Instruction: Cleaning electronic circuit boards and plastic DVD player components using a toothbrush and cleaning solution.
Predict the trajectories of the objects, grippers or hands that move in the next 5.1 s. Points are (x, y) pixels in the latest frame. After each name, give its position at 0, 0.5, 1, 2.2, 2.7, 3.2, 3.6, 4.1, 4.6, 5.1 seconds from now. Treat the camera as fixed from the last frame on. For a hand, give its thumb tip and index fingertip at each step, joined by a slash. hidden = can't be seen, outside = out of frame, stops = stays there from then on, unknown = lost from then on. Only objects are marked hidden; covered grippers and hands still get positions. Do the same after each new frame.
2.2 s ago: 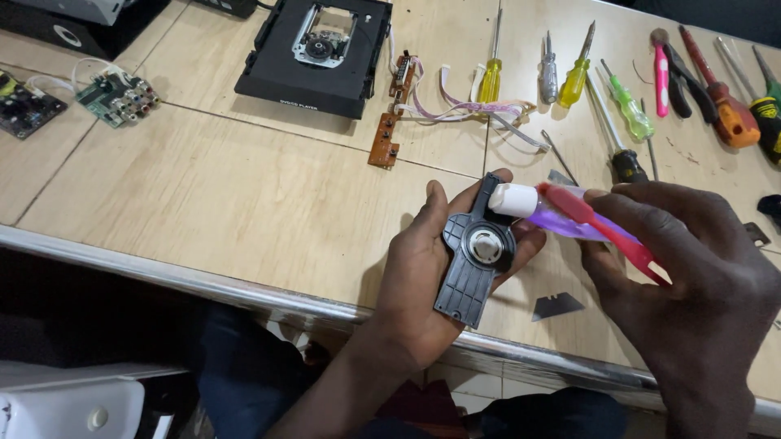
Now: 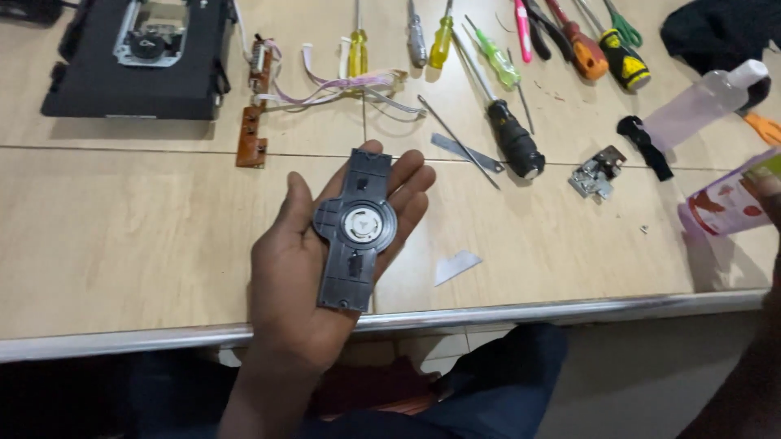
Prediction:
black plastic disc clamp bracket: (359, 228) (358, 227) (360, 230) (355, 232) (361, 228) (345, 224) (344, 222) (341, 235) (343, 233) (333, 232)
red toothbrush: hidden hidden (549, 273) (415, 305) (396, 292) (369, 274) (361, 247) (347, 284) (354, 247) (354, 275)
left hand: (291, 175)/(377, 147) (293, 171)/(371, 146) (291, 172)/(372, 147) (285, 175)/(366, 146) (283, 178)/(363, 133) (263, 186)/(347, 132) (256, 181)/(335, 124) (247, 184)/(339, 132) (252, 180)/(346, 133) (256, 177)/(333, 126)

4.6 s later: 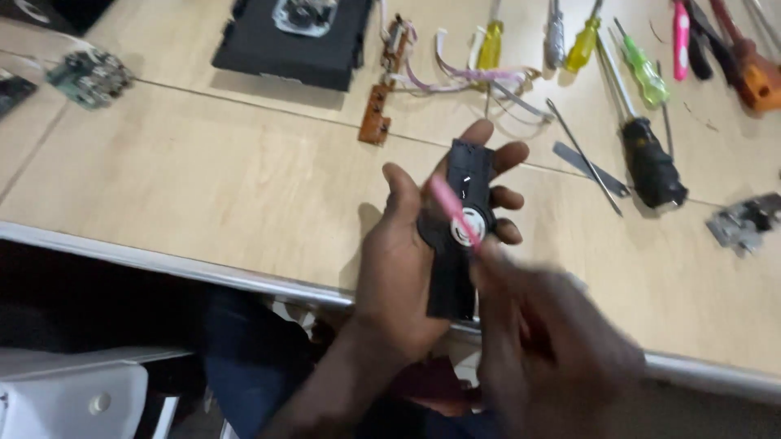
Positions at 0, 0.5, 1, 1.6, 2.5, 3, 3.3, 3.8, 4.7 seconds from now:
black plastic disc clamp bracket: (460, 229) (452, 226) (473, 241) (469, 243) (469, 241) (455, 232) (462, 231) (453, 235) (464, 236)
red toothbrush: (478, 248) (464, 276) (514, 219) (505, 224) (535, 238) (510, 306) (517, 265) (478, 323) (521, 265)
left hand: (386, 158)/(486, 127) (395, 156)/(476, 117) (413, 163)/(506, 129) (418, 165)/(514, 134) (416, 156)/(520, 126) (397, 158)/(494, 121) (400, 157)/(499, 117) (391, 163)/(487, 121) (406, 165)/(476, 132)
right hand: (482, 269)/(479, 277) (476, 351)/(467, 283) (527, 252)/(513, 235) (520, 251)/(513, 230) (545, 267)/(534, 247) (525, 375)/(512, 304) (521, 306)/(512, 292) (496, 375)/(471, 335) (460, 331)/(489, 271)

